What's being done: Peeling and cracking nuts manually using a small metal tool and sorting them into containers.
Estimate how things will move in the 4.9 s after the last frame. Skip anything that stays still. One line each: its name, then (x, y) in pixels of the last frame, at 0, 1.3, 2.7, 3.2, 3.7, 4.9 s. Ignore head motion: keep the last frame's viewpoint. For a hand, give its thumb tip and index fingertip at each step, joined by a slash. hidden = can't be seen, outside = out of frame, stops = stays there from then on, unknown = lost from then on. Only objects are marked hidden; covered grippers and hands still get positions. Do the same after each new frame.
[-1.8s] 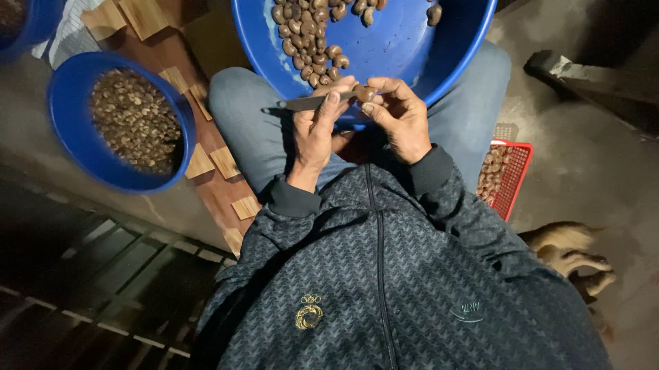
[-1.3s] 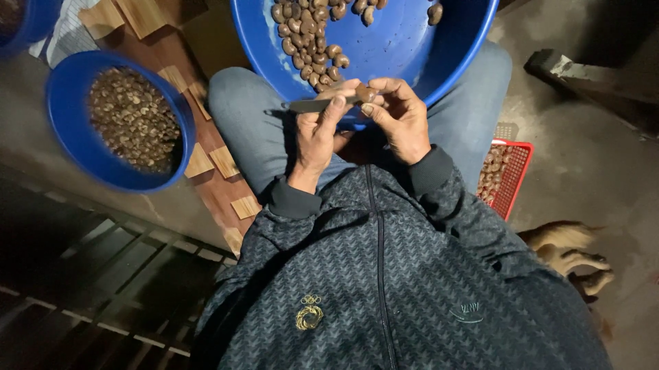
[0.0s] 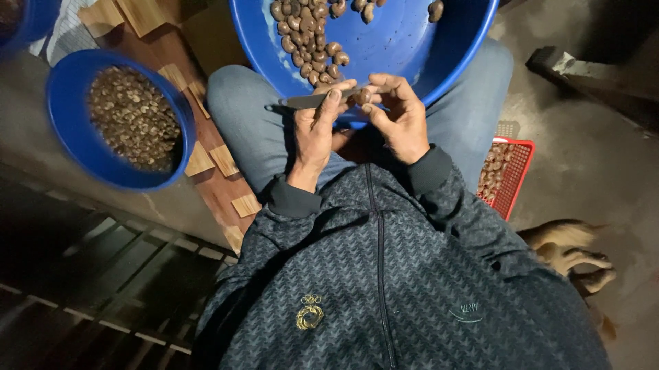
brown cashew nut: (361, 97) (364, 93) (362, 99) (448, 102) hidden hidden
left hand: (338, 92)/(350, 84) (351, 101)/(361, 92) (339, 94)/(351, 87) (335, 93)/(346, 85) (338, 96)/(348, 87) (345, 97)/(353, 91)
right hand: (365, 105)/(372, 76) (369, 102)/(377, 72) (367, 106)/(373, 75) (449, 102)/(472, 78) (518, 164)/(529, 162) (421, 11)/outside

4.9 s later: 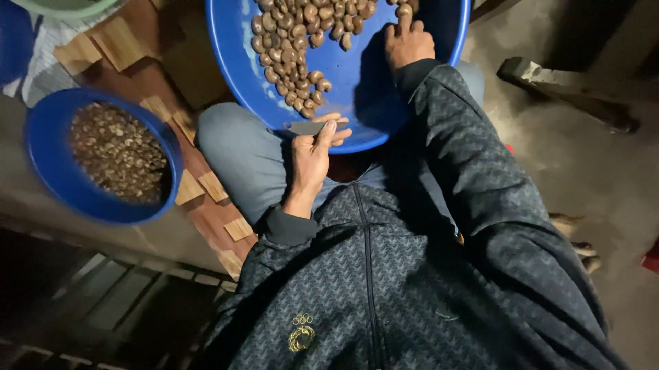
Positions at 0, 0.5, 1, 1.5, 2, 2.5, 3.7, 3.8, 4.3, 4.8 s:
small metal knife: (311, 127) (306, 134) (323, 147) (322, 152) (316, 143) (314, 141) (316, 144) (316, 142) (310, 143) (307, 140)
brown cashew nut: hidden (375, 113) (365, 142) (362, 147) (358, 145) (355, 145) (356, 143) (356, 140) stops
left hand: (332, 127)/(339, 120) (322, 130)/(334, 118) (340, 145)/(349, 137) (343, 144)/(350, 139) (339, 138)/(346, 133) (337, 136)/(345, 132) (338, 140)/(347, 137) (337, 141)/(348, 137) (332, 138)/(342, 132) (328, 132)/(337, 124)
right hand: (396, 37)/(396, 27) (373, 122)/(371, 102) (368, 150)/(370, 117) (363, 151)/(367, 117) (361, 149)/(364, 115) (358, 149)/(362, 117) (361, 147)/(368, 108) (361, 145)/(368, 109) (360, 141)/(363, 114) (363, 140)/(363, 115)

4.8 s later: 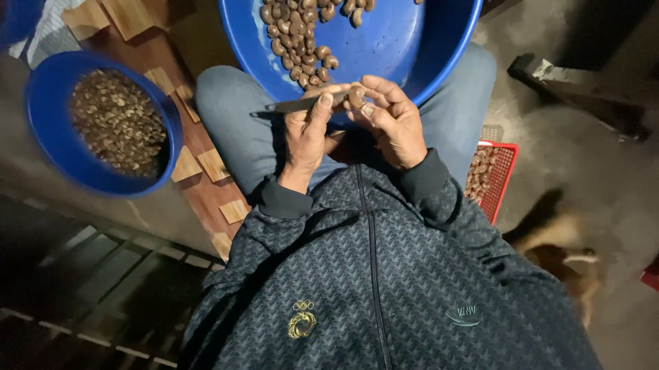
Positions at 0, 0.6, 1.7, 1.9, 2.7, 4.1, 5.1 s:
left hand: (329, 95)/(339, 88) (338, 98)/(345, 91) (339, 88)/(350, 83) (341, 91)/(352, 86) (339, 91)/(348, 88) (337, 103)/(345, 96) (339, 103)/(349, 97)

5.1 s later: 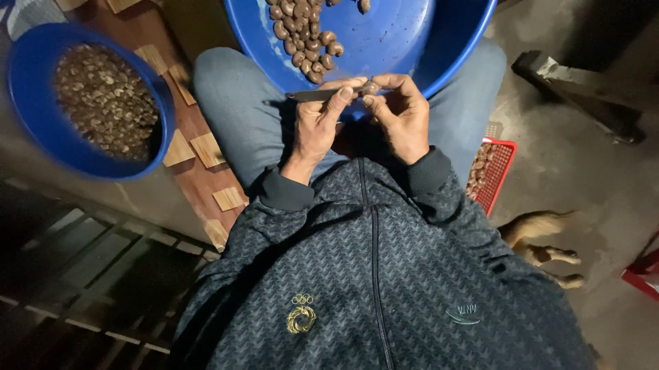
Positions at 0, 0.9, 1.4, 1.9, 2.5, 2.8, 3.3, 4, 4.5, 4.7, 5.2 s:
right hand: (365, 99)/(375, 82) (370, 100)/(380, 81) (373, 98)/(385, 81) (372, 101)/(382, 81) (371, 101)/(384, 81) (370, 95)/(383, 82) (375, 89)/(379, 73) (364, 98)/(375, 75) (367, 100)/(379, 73) (368, 100)/(380, 73) (370, 109)/(378, 80)

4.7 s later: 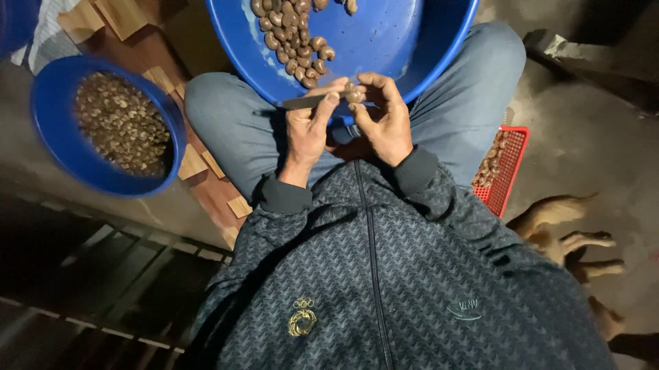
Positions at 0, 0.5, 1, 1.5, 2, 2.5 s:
small metal knife: (310, 101) (312, 102) (301, 97) (299, 93) (298, 94) (310, 96)
left hand: (335, 93)/(344, 87) (338, 97)/(344, 89) (320, 92)/(327, 83) (318, 88)/(324, 72) (320, 89)/(327, 75) (331, 92)/(338, 82)
right hand: (353, 104)/(361, 76) (356, 112)/(361, 83) (478, 95)/(491, 75) (519, 145)/(534, 139) (340, 357)/(310, 349) outside

